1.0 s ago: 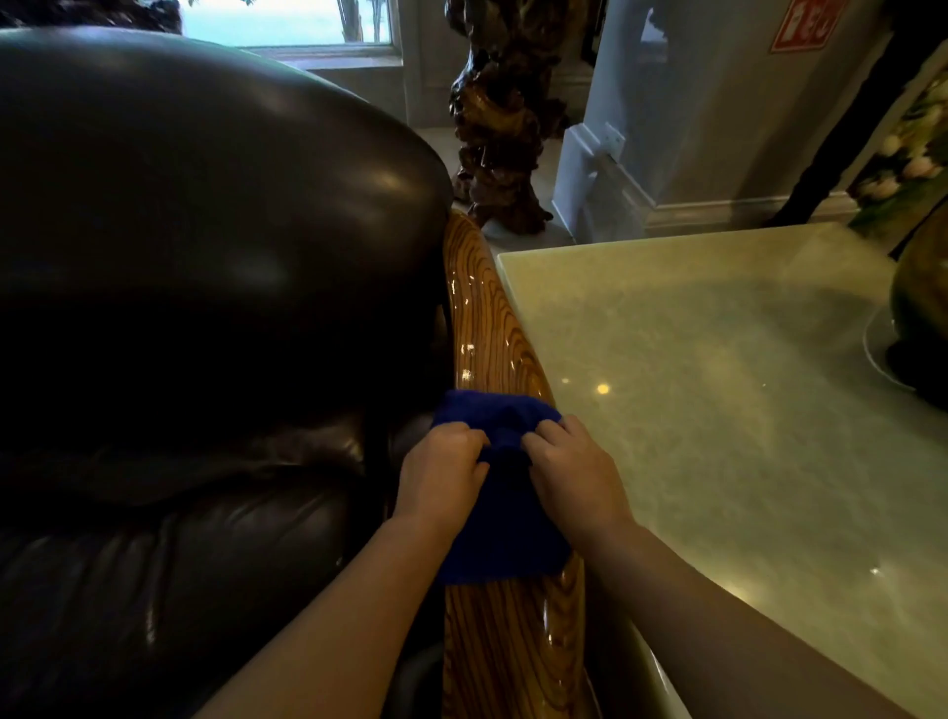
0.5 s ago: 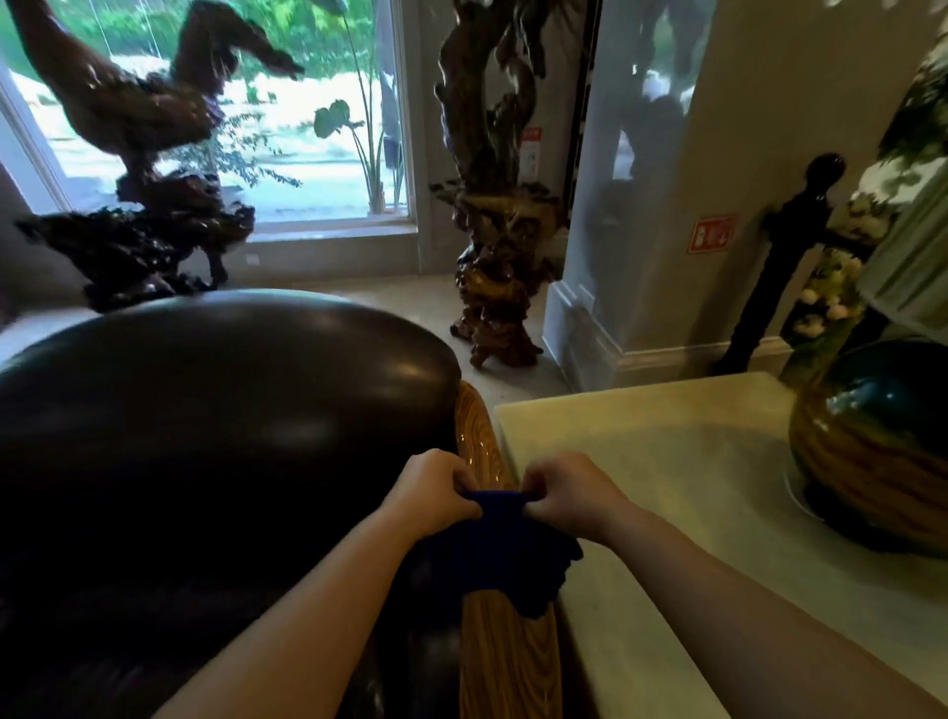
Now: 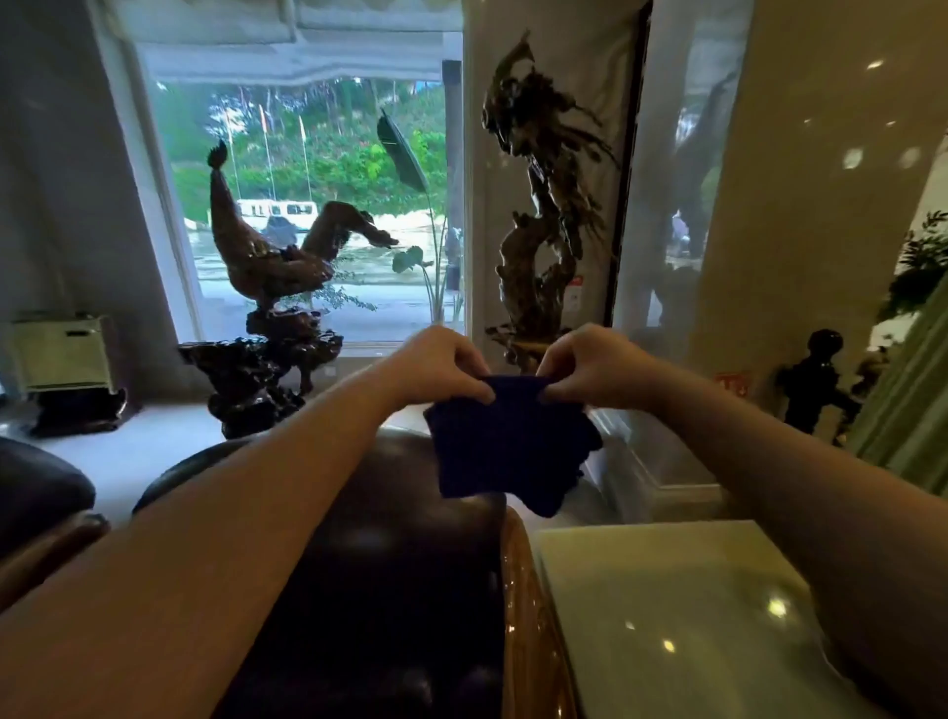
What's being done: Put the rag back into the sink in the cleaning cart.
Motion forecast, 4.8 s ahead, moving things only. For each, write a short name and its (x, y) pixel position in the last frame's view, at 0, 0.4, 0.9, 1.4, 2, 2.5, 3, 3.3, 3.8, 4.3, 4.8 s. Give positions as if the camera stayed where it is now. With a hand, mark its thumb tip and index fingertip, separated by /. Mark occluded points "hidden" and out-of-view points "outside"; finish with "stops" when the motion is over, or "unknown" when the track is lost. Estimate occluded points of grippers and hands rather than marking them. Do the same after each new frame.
dark blue rag: (512, 440) (272, 429) outside hidden hidden hidden hidden hidden hidden hidden outside
left hand: (488, 401)/(487, 385) (242, 358)/(247, 337) outside unknown
right hand: (543, 398)/(537, 392) (326, 354)/(330, 344) outside unknown

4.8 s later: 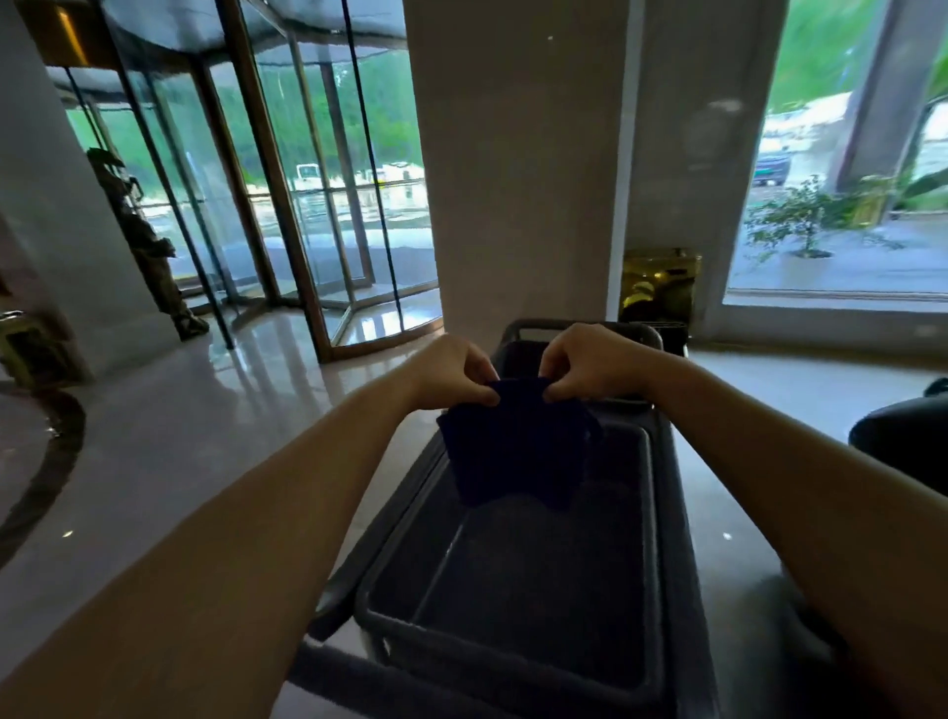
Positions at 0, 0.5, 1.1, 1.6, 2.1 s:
dark blue rag: (518, 442) (541, 466) (547, 530) (553, 560) (550, 556)
left hand: (498, 398)/(500, 393) (529, 433)/(532, 429) (540, 504)/(544, 498) (544, 536)/(551, 531) (536, 509)/(541, 502)
right hand: (543, 400)/(541, 396) (566, 437)/(565, 433) (574, 511)/(573, 507) (575, 551)/(574, 543) (575, 525)/(575, 523)

